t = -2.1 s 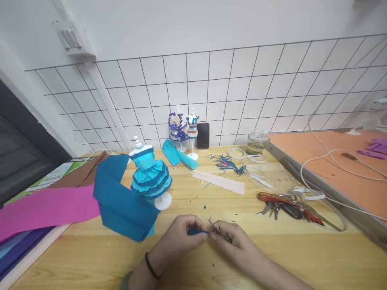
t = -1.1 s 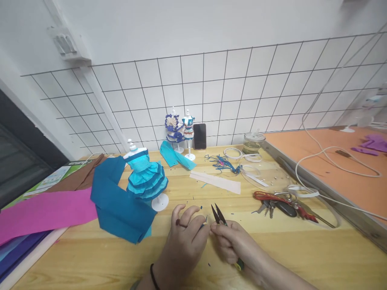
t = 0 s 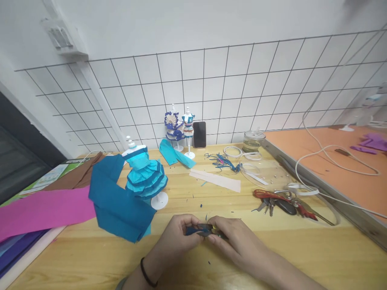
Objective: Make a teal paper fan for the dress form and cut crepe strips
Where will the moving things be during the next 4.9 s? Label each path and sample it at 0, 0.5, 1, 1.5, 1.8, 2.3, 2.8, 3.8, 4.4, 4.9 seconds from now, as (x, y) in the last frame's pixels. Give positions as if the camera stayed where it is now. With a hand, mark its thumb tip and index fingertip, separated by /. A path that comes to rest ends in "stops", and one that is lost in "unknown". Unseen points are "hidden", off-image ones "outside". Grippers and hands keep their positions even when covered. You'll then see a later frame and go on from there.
teal pleated paper fan: (192, 230) (192, 231) (190, 230) (191, 231) (191, 233) (191, 233) (191, 233) (192, 231) (187, 223) (186, 221)
yellow-green thread snips: (214, 230) (214, 231) (213, 231) (213, 232) (213, 233) (212, 234) (213, 236) (223, 205) (241, 187) (240, 190)
left hand: (206, 237)/(204, 235) (207, 239)/(203, 237) (206, 239)/(205, 236) (208, 238)/(204, 237) (208, 239)/(204, 239) (208, 239)/(205, 239) (208, 240)/(204, 241) (205, 234)/(200, 232) (195, 222)/(196, 224) (191, 217)/(196, 219)
right hand: (208, 234)/(209, 235) (209, 235)/(211, 238) (209, 235)/(208, 235) (208, 236)/(208, 236) (208, 238)/(206, 235) (208, 237)/(208, 238) (209, 238)/(208, 239) (220, 209)/(216, 206) (244, 193)/(240, 185) (251, 199)/(239, 191)

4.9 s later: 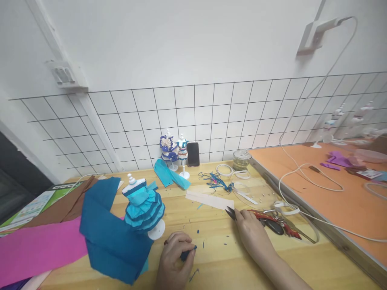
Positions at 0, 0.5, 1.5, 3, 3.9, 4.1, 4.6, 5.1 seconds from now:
teal pleated paper fan: (186, 255) (193, 249) (193, 246) (188, 249) (193, 253) (197, 232) (190, 237) (193, 237)
yellow-green thread snips: (234, 215) (214, 243) (206, 250) (226, 209) (232, 212) stops
left hand: (191, 250)/(195, 252) (188, 251)/(196, 252) (189, 250)/(196, 255) (186, 248)/(195, 255) (194, 251)/(200, 260) (186, 249)/(194, 243) (197, 250)/(202, 244) (203, 248)/(206, 248)
right hand: (244, 222)/(234, 213) (213, 238)/(204, 238) (200, 253)/(191, 253) (223, 214)/(222, 209) (200, 250)/(209, 264) (203, 236)/(209, 250) (200, 246)/(196, 257) (202, 246)/(196, 256)

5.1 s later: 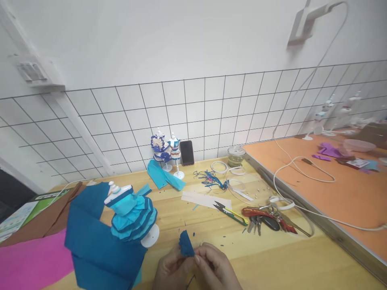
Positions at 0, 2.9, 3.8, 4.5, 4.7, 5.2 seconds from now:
teal pleated paper fan: (186, 244) (176, 235) (180, 239) (185, 252) (188, 254) (183, 249)
white tape roll: (219, 167) (209, 223) (208, 261) (241, 253) (242, 253) (236, 261)
strip of white tape: hidden hidden hidden (206, 266) (206, 267) (196, 268)
left hand: (197, 257)/(200, 255) (182, 241)/(187, 235) (184, 253)/(184, 257) (188, 269)/(190, 273) (190, 273)/(192, 280) (188, 263)/(186, 271)
right hand: (195, 255)/(190, 265) (228, 238)/(213, 237) (229, 279)/(219, 279) (240, 270)/(242, 278) (231, 263)/(237, 271) (215, 269)/(204, 268)

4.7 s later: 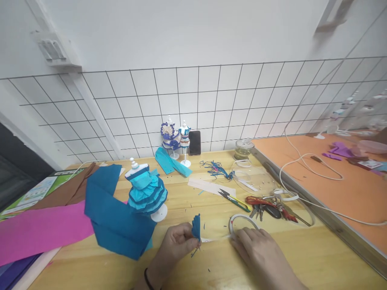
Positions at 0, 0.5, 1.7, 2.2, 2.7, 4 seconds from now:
teal pleated paper fan: (197, 226) (192, 222) (190, 214) (202, 223) stops
strip of white tape: (212, 239) (204, 237) (200, 244) (209, 240) (211, 237) (211, 234)
left hand: (199, 241)/(200, 247) (197, 233)/(195, 240) (194, 224)/(193, 230) (207, 232)/(203, 241) (207, 232)/(204, 242) (205, 233)/(205, 245)
right hand: (234, 238)/(239, 246) (222, 239)/(211, 239) (211, 244)/(206, 248) (205, 236)/(207, 244) (205, 236)/(207, 241) (206, 232)/(206, 235)

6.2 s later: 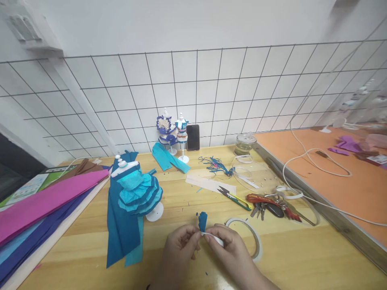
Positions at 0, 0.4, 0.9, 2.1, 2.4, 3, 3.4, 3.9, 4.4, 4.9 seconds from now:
teal pleated paper fan: (203, 222) (201, 223) (200, 223) (202, 229) (203, 230) (202, 229) (204, 233) (206, 234) (209, 235) (210, 235)
strip of white tape: (213, 238) (214, 241) (212, 240) (203, 243) (206, 242) (204, 243) (203, 246) (204, 248) (202, 241) (203, 242)
left hand: (201, 232)/(202, 239) (203, 234)/(203, 240) (202, 234)/(200, 244) (202, 237)/(202, 252) (203, 239)/(203, 254) (201, 238)/(203, 250) (203, 238)/(203, 251) (204, 242)/(203, 255) (201, 236)/(205, 248) (200, 238)/(199, 251)
right hand: (205, 234)/(201, 245) (206, 236)/(202, 247) (205, 235)/(202, 248) (206, 243)/(205, 249) (205, 244)/(205, 247) (207, 245)/(205, 250) (208, 247)/(208, 250) (204, 247)/(206, 248) (201, 243)/(205, 247) (201, 246)/(208, 249)

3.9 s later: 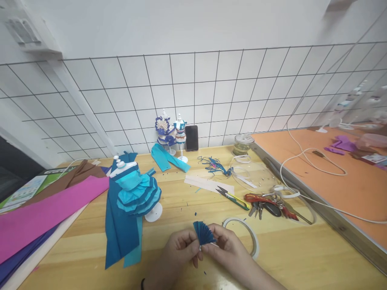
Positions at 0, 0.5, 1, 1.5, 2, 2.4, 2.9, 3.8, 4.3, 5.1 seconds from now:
strip of white tape: (201, 247) (200, 241) (201, 241) (202, 237) (202, 240) (200, 240) (201, 239) (201, 241) (199, 241) (200, 239)
left hand: (201, 241)/(201, 254) (199, 236)/(203, 248) (198, 238)/(198, 250) (193, 238)/(193, 249) (202, 253)/(202, 257) (196, 234)/(198, 244) (197, 238)/(202, 241) (198, 240)/(202, 248) (192, 242)/(198, 247) (196, 242)/(198, 246)
right hand: (201, 246)/(204, 247) (199, 242)/(203, 246) (199, 246)/(206, 248) (203, 236)/(208, 245) (205, 235)/(207, 244) (204, 239)/(203, 245) (205, 236)/(204, 244) (202, 238)/(208, 249) (202, 238)/(203, 253) (209, 236)/(205, 214)

